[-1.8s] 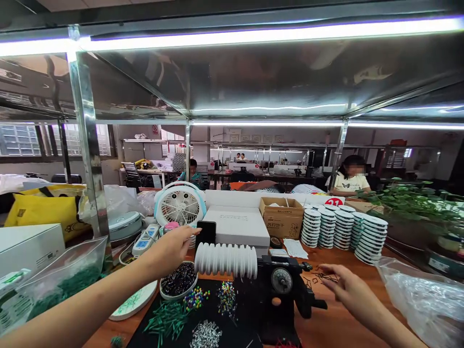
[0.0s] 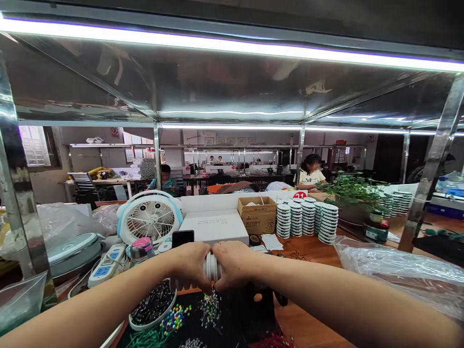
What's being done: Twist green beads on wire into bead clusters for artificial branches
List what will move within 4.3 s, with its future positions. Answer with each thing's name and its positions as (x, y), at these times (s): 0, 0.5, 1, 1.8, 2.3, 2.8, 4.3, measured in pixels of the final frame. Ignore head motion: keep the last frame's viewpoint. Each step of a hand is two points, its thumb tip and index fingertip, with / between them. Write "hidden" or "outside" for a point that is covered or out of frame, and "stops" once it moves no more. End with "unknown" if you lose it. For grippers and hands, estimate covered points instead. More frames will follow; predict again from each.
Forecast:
left hand: (210, 297)/(212, 271) (220, 291)/(218, 260) (219, 290)/(219, 261) (219, 285)/(217, 262) (224, 299)/(222, 256) (229, 283)/(224, 263) unknown
right hand: (214, 294)/(214, 261) (226, 291)/(225, 261) (223, 293)/(222, 259) (224, 287)/(224, 261) (233, 297)/(227, 254) (235, 292)/(238, 261) (291, 279)/(291, 294)

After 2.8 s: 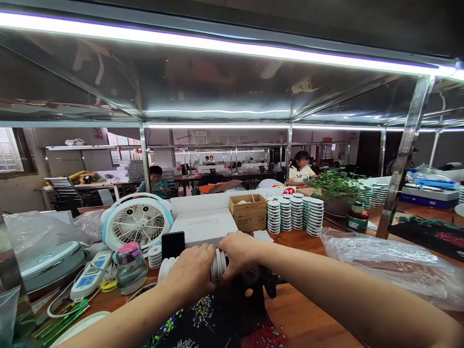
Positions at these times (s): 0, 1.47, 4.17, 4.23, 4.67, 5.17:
row of white spools: (203, 268) hidden (199, 276) stops
right hand: (224, 289)/(228, 259) (280, 273)/(280, 287) unknown

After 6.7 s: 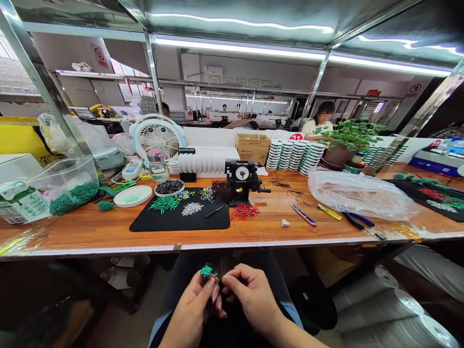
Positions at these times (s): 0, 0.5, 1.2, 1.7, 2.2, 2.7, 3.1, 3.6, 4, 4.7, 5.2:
bundle of green beads on wires: (207, 273) (199, 278) (210, 300) (190, 272) (213, 279) (189, 272) (189, 272) (200, 285) (151, 263) (192, 287) (188, 309)
left hand: (218, 276)/(218, 289) (212, 281)/(211, 285) (216, 303)/(223, 289) (202, 270)/(202, 273) (220, 283)/(221, 296) (202, 276)/(199, 287) (202, 277)/(197, 292) (216, 286)/(215, 290) (172, 264)/(170, 269) (212, 278)/(212, 293) (211, 284)/(206, 301)
right hand: (222, 278)/(222, 288) (218, 305)/(221, 312) (217, 291)/(218, 286) (216, 334)/(219, 338) (217, 279)/(220, 288) (226, 286)/(224, 296) (224, 282)/(224, 291) (213, 290)/(211, 290) (226, 290)/(229, 302) (212, 317)/(220, 324) (229, 323)/(223, 308)

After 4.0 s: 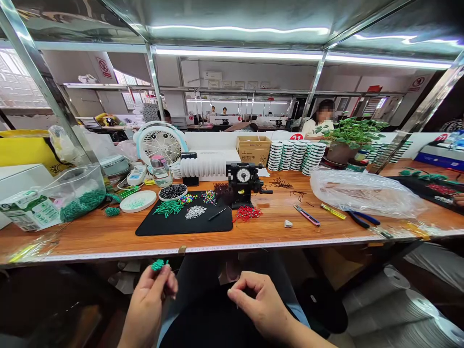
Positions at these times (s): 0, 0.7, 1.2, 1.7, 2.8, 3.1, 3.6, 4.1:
bundle of green beads on wires: (157, 266) (198, 288) (198, 306) (156, 285) (155, 217) (189, 293) (196, 309) (204, 315)
left hand: (177, 267)/(176, 272) (217, 281)/(217, 295) (216, 286)/(212, 303) (174, 271)/(177, 278) (168, 218)/(165, 225) (211, 279)/(208, 288) (215, 291)/(212, 301) (217, 298)/(215, 306)
right hand: (231, 292)/(235, 304) (218, 319)/(226, 326) (235, 324)/(229, 310) (266, 303)/(264, 308) (223, 296)/(230, 303) (223, 278)/(224, 288) (220, 294)/(221, 303) (218, 285)/(215, 298)

